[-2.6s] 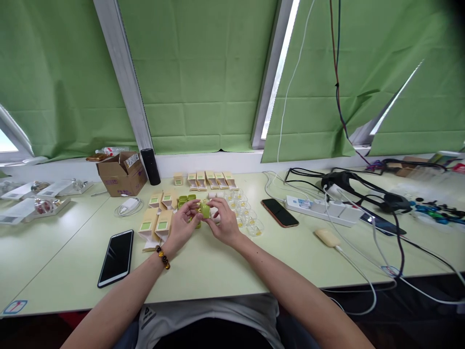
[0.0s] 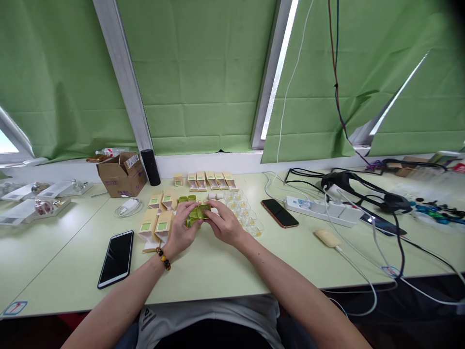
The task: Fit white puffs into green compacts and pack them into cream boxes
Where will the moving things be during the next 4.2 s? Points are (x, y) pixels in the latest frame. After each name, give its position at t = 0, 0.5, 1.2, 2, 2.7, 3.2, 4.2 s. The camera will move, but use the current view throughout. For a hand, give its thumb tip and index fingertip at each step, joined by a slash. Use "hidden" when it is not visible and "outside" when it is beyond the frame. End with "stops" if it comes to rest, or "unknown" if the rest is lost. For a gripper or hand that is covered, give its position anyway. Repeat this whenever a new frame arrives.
green compact: (203, 211) (203, 212) (203, 212) (191, 203) (191, 203) (192, 204) (198, 207)
white puff: hidden hidden hidden (227, 229) (217, 216) (208, 215) (213, 202)
left hand: (201, 218)/(201, 204) (201, 218)/(201, 203) (201, 219)/(201, 204) (189, 207)/(191, 197) (188, 206)/(191, 197) (189, 207)/(192, 198) (198, 213)/(195, 199)
right hand: (207, 218)/(201, 212) (208, 218)/(203, 215) (208, 218)/(202, 213) (225, 223)/(224, 216) (219, 218)/(217, 213) (212, 220)/(208, 214) (210, 207)/(215, 200)

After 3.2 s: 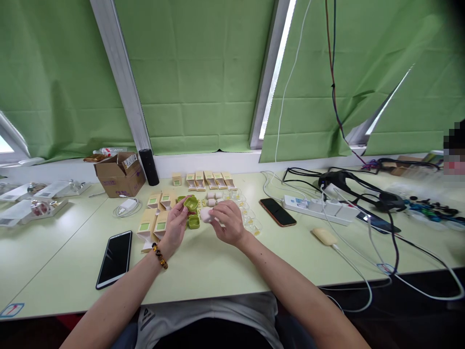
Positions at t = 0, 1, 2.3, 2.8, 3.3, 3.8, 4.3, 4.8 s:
green compact: (191, 204) (197, 206) (200, 212) stops
white puff: (206, 214) (212, 202) (208, 210) (206, 210) (199, 208) (202, 214) stops
left hand: (188, 206)/(191, 198) (197, 213)/(193, 199) (203, 219)/(201, 204) (203, 219)/(201, 204) (197, 211)/(195, 199) (201, 214)/(204, 204) stops
right hand: (211, 219)/(207, 214) (209, 207)/(214, 200) (204, 210)/(205, 210) (203, 210)/(203, 213) (202, 215)/(204, 215) (202, 219)/(198, 209) stops

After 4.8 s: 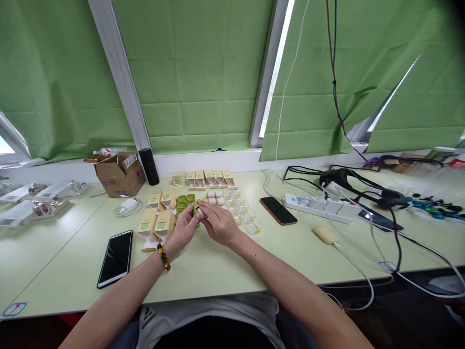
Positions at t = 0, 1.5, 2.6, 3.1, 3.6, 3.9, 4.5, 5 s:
white puff: (200, 213) (201, 211) (198, 205) hidden hidden hidden (195, 208) (191, 206)
clear plastic cover: (253, 228) (253, 228) (253, 228) (253, 228) (253, 228) (253, 228) (249, 223) (219, 205)
left hand: (202, 212)/(203, 201) (195, 208)/(201, 205) (195, 209)/(193, 197) (200, 215)/(193, 199) (204, 223)/(201, 206) (203, 218)/(199, 203) (188, 202)/(192, 197) (185, 201)/(187, 200)
right hand: (202, 217)/(196, 207) (203, 215)/(201, 201) (208, 213)/(201, 204) (223, 201)/(220, 199) (238, 207)/(234, 205) (247, 218)/(244, 217) (261, 227)/(258, 227) (225, 206)/(228, 210)

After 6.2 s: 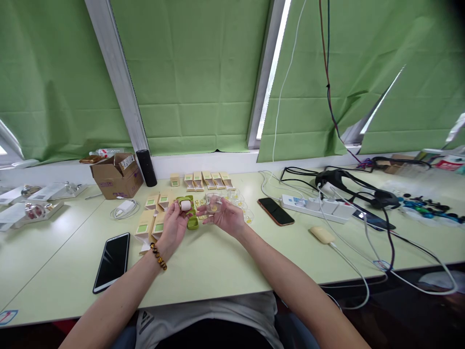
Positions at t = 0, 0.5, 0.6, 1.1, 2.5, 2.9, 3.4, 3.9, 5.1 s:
green compact: (185, 204) (187, 204) (187, 204) (187, 202) (195, 205) (197, 206) (200, 208) (204, 206) (206, 202)
white puff: (186, 206) (187, 206) (188, 206) (191, 204) (198, 209) (202, 209) (203, 211) (205, 210) (207, 205)
clear plastic cover: (211, 205) (213, 203) (213, 201) (208, 204) (203, 212) (203, 210) (203, 211) (205, 209) (207, 204)
left hand: (179, 202)/(180, 202) (181, 202)/(181, 202) (181, 202)/(181, 202) (185, 204)/(181, 199) (193, 210)/(186, 198) (195, 212)/(188, 199) (195, 211)/(189, 199) (198, 213)/(195, 203) (201, 217)/(197, 201)
right hand: (221, 198)/(213, 206) (221, 196)/(211, 196) (219, 195)/(211, 196) (203, 211)/(209, 198) (196, 220)/(203, 205) (195, 219)/(203, 205) (196, 218)/(204, 203) (199, 214)/(207, 202) (214, 199)/(207, 199)

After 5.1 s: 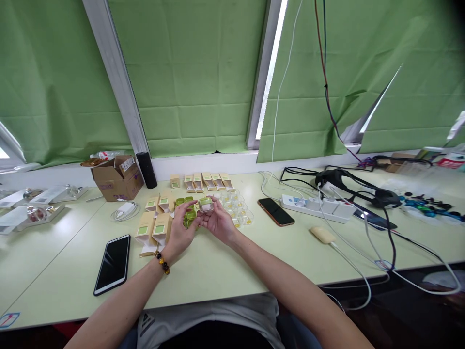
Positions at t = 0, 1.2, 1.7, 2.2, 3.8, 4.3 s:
green compact: (206, 204) (201, 205) (200, 213) (199, 213) (206, 236) (206, 236)
clear plastic cover: (206, 206) (201, 208) (202, 214) (199, 216) (206, 240) (206, 240)
cream box with green label: (188, 181) (188, 181) (188, 181) (188, 181) (188, 180) (207, 177)
left hand: (200, 218)/(196, 202) (196, 214)/(191, 200) (193, 218)/(197, 205) (196, 220)/(195, 210) (189, 177)/(191, 177) (196, 215)/(209, 200)
right hand: (214, 200)/(206, 200) (201, 214)/(203, 200) (198, 221)/(200, 205) (197, 219)/(203, 205) (219, 213)/(218, 204) (219, 183)/(219, 183)

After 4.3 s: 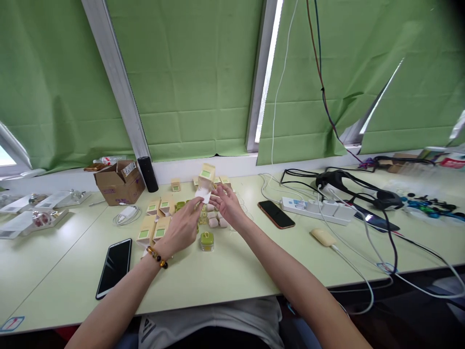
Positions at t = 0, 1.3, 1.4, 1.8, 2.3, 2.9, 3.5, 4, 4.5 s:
cream box with green label: (206, 181) (199, 205) (198, 204) (191, 203) (189, 204) (192, 220) (188, 211) (188, 205) (193, 213)
left hand: (196, 219)/(208, 204) (193, 220)/(185, 206) (193, 219)/(183, 206) (190, 215)/(180, 205) (190, 217)/(179, 201) (189, 225)/(190, 223) (193, 222)/(182, 204) (187, 211)/(180, 205) (186, 215)/(188, 204)
right hand: (218, 186)/(218, 186) (210, 208)/(205, 201) (209, 208)/(206, 199) (200, 218)/(207, 200) (201, 219)/(207, 199) (203, 222)/(204, 205) (202, 220)/(205, 202) (203, 215)/(198, 202) (205, 214)/(199, 205)

